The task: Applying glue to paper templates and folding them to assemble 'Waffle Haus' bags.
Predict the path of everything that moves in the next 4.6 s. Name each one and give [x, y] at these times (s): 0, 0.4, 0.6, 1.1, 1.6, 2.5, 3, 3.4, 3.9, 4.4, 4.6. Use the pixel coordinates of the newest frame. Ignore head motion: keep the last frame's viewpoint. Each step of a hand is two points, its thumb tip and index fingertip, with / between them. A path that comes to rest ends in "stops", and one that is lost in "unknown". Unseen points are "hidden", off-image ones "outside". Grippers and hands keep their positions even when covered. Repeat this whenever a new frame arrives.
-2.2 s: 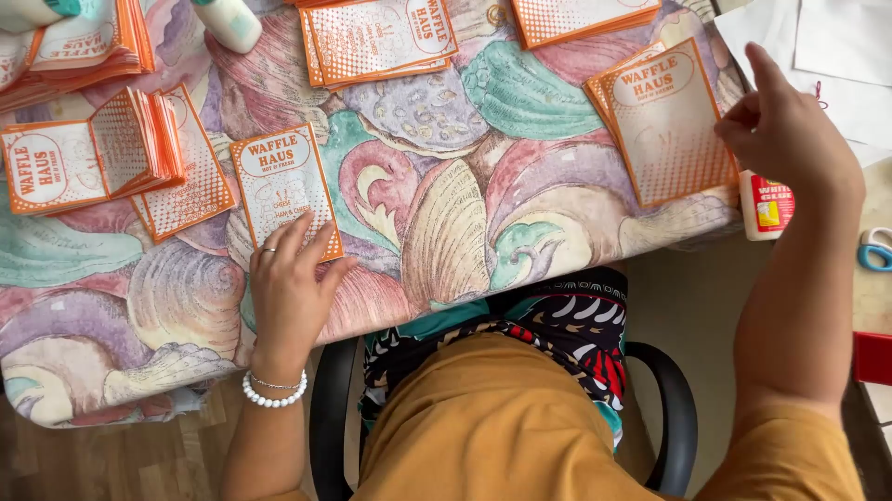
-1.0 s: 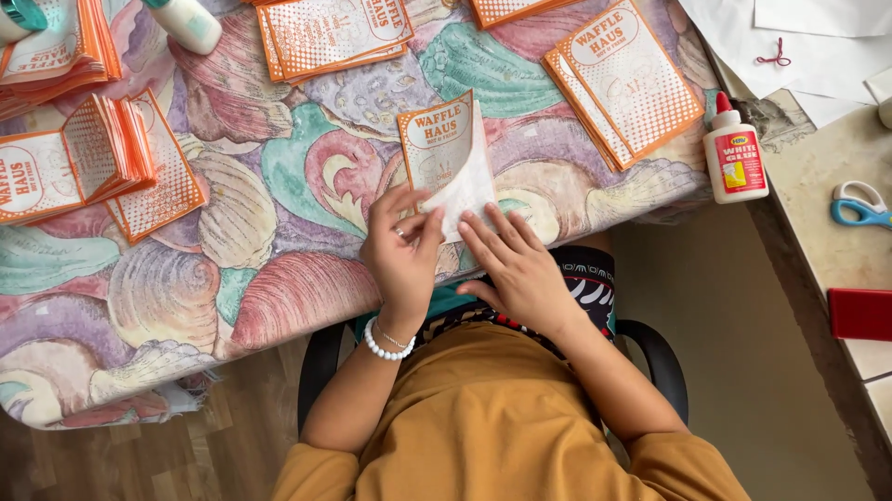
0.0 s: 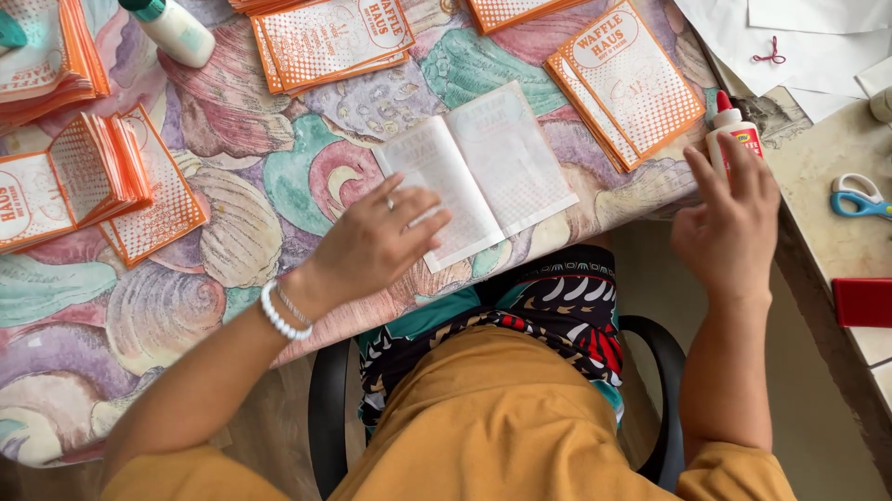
orange and white Waffle Haus paper bag: [474, 175] [477, 175] [475, 172] [474, 169] [471, 159] [467, 161] stops
white glue bottle with red tip: [734, 143] [734, 143] [734, 143] [731, 149] [826, 163] [501, 240] [517, 230] [521, 227] [540, 215] [549, 211] [550, 214]
left hand: [439, 239]/[448, 215] [466, 217]/[482, 180] [465, 216]/[482, 179] [467, 225]/[489, 189] [465, 231]/[486, 190] [450, 255]/[472, 194] stops
right hand: [712, 210]/[691, 151] [627, 179]/[623, 169] [631, 179]/[628, 180] [735, 205]/[750, 133] [861, 196]/[847, 179] [488, 242]/[522, 221] [509, 227]/[552, 206] [515, 224]/[555, 206] [536, 206]/[572, 204] [550, 201]/[587, 195] [548, 203]/[590, 196]

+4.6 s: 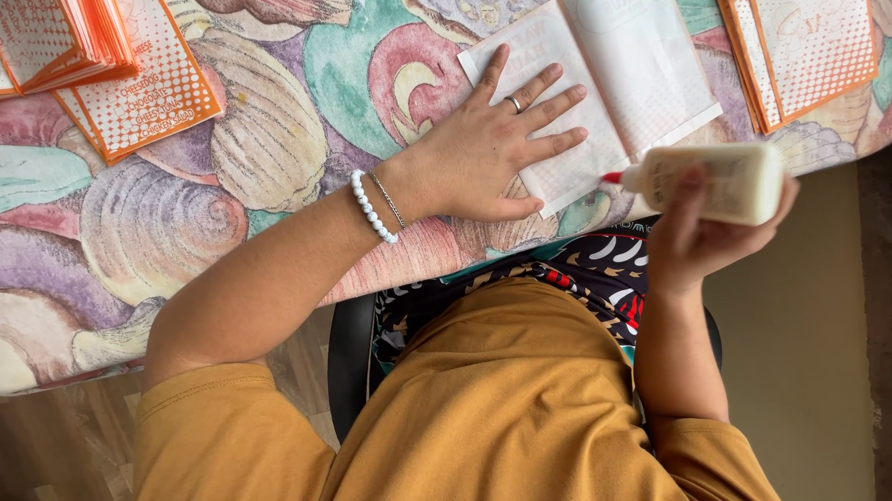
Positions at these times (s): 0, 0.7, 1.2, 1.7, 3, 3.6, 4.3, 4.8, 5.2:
orange and white Waffle Haus paper bag: [594, 84] [593, 80] [587, 83] [559, 70] [544, 74] stops
white glue bottle with red tip: [707, 182] [732, 180] [817, 197] hidden [604, 211] [684, 172] [676, 185] [704, 172] [723, 168]
left hand: [537, 207]/[585, 134] [536, 208]/[582, 135] [551, 222]/[582, 131] [549, 166]/[563, 89] [525, 202]/[548, 133] [523, 203]/[547, 133] [521, 203]/[543, 134] [522, 202]/[548, 131] [518, 196]/[548, 129]
right hand: [700, 167]/[765, 168] [734, 161]/[771, 175] [838, 194]/outside outside [577, 204]/[646, 183] [672, 153]/[740, 158] [660, 171]/[733, 178] [691, 160]/[778, 172] [706, 160]/[798, 175]

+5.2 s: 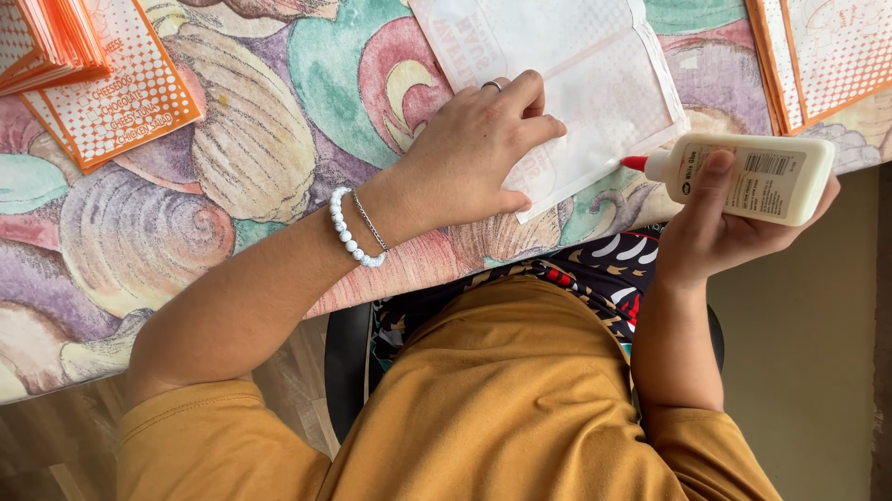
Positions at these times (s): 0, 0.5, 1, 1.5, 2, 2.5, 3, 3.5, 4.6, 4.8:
orange and white Waffle Haus paper bag: [555, 72] [556, 72] [556, 74] [561, 79] [564, 95] [587, 127] [604, 164] [623, 237] [739, 331] [742, 341]
white glue bottle with red tip: [743, 177] [777, 166] [700, 201] outside outside outside stops
left hand: [522, 203]/[555, 134] [523, 206]/[557, 134] [525, 210]/[556, 134] [531, 198]/[560, 132] [503, 102]/outside [536, 152]/[518, 63] [555, 164]/[586, 42] [571, 267]/[644, 233] [722, 311]/[717, 289] [724, 317]/[723, 300]
right hand: [724, 164]/[825, 186] [761, 149]/[864, 176] [683, 182]/[744, 188] outside outside [847, 291]/outside [794, 289]/[856, 293] [683, 286]/[704, 217] [805, 318]/outside [815, 321]/outside

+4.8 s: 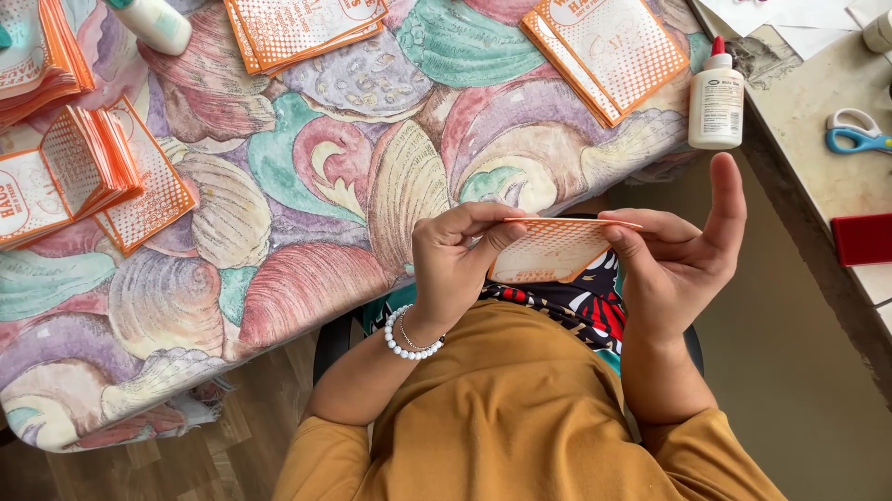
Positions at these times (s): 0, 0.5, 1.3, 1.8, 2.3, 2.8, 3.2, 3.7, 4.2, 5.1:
orange and white Waffle Haus paper bag: [555, 248] [560, 254] [504, 245] [496, 250] [481, 237] [459, 176] [516, 170] [517, 178] [522, 178] [476, 156]
left hand: [523, 229]/[518, 216] [524, 234]/[522, 229] [492, 238]/[491, 235] [473, 247]/[477, 248] [425, 242]/[423, 234] [454, 189]/[449, 209] [420, 181]/[421, 201] [402, 179]/[398, 173] [391, 171]/[405, 173] [424, 204]/[426, 164]
right hand: [611, 223]/[727, 163] [618, 234]/[742, 173] [506, 241]/[510, 234] [538, 218]/[538, 226] [533, 188]/[540, 201] [459, 186]/[461, 184] [597, 135]/[670, 53] [624, 135]/[704, 63] [643, 112]/[717, 70] [519, 87]/[530, 67]

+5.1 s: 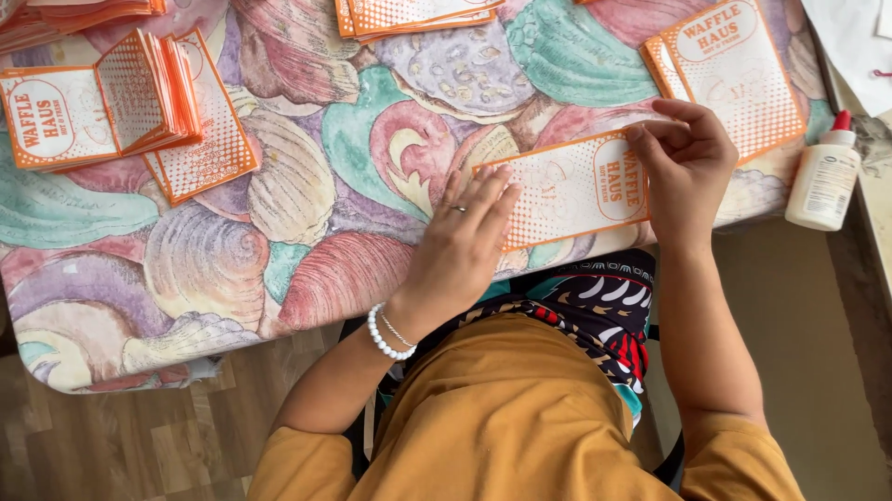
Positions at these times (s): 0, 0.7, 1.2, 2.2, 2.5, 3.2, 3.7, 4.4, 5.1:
orange and white Waffle Haus paper bag: [571, 189] [541, 194] [556, 196] [543, 196] [550, 196] [636, 209] [711, 83] [730, 37] [718, 39]
stack of Waffle Haus paper bags: [723, 82] [723, 82] [723, 82] [723, 82] [723, 82] [723, 82] [704, 93] [734, 36] [720, 41]
left hand: [505, 227]/[519, 186] [514, 229]/[508, 182] [515, 230]/[510, 179] [516, 229]/[513, 177] [519, 230]/[514, 178] [569, 277]/[550, 264] [725, 98]/[664, 67] [690, 55]/[692, 15] [687, 51]/outside
right hand: [634, 127]/[652, 109] [521, 200]/[515, 155] [605, 166]/[600, 133] [537, 191]/[520, 154] [585, 164]/[567, 136] [665, 226]/[750, 170] [721, 78]/[800, 18] [712, 87]/[782, 8] [806, 1]/outside

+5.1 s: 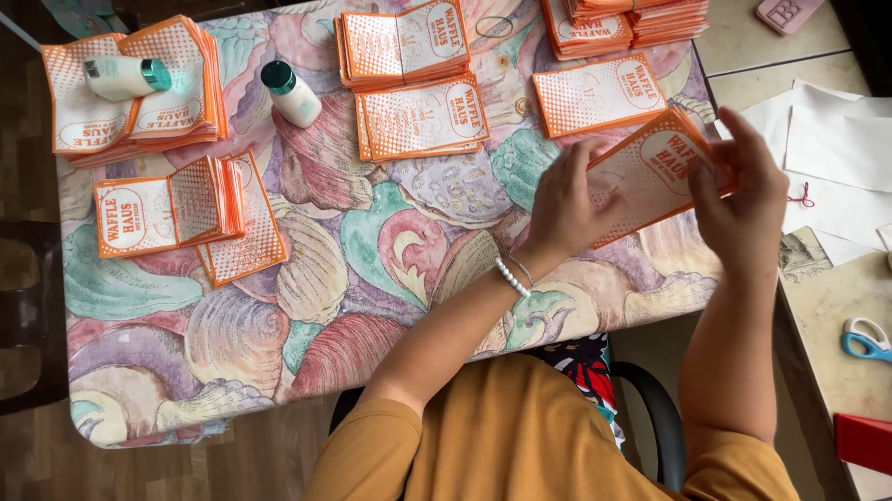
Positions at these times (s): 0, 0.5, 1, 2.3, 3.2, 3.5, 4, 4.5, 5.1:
orange and white Waffle Haus paper bag: [649, 178] [652, 148] [612, 92] stops
stack of Waffle Haus paper bags: [652, 178] [655, 148] [612, 96] stops
bunch of Waffle Haus paper templates: [421, 118] [421, 118] [421, 118] [421, 118] [419, 116] [419, 113] [413, 109] [452, 228] [453, 236]
left hand: [623, 190]/[607, 144] [629, 220]/[586, 125] [587, 156]/[591, 40] [342, 124]/[347, 92] [372, 152]/[349, 115] [379, 151]/[352, 113] [384, 153]/[346, 105] [410, 185]/[438, 195] [405, 249]/[403, 242]
right hand: [702, 166]/[724, 115] [697, 140]/[703, 92] [655, 68]/[696, 60] [488, 124]/[495, 76] [421, 132]/[409, 137] [389, 160]/[381, 127] [414, 122]/[412, 125] [472, 253]/[466, 251] [484, 246]/[524, 189]

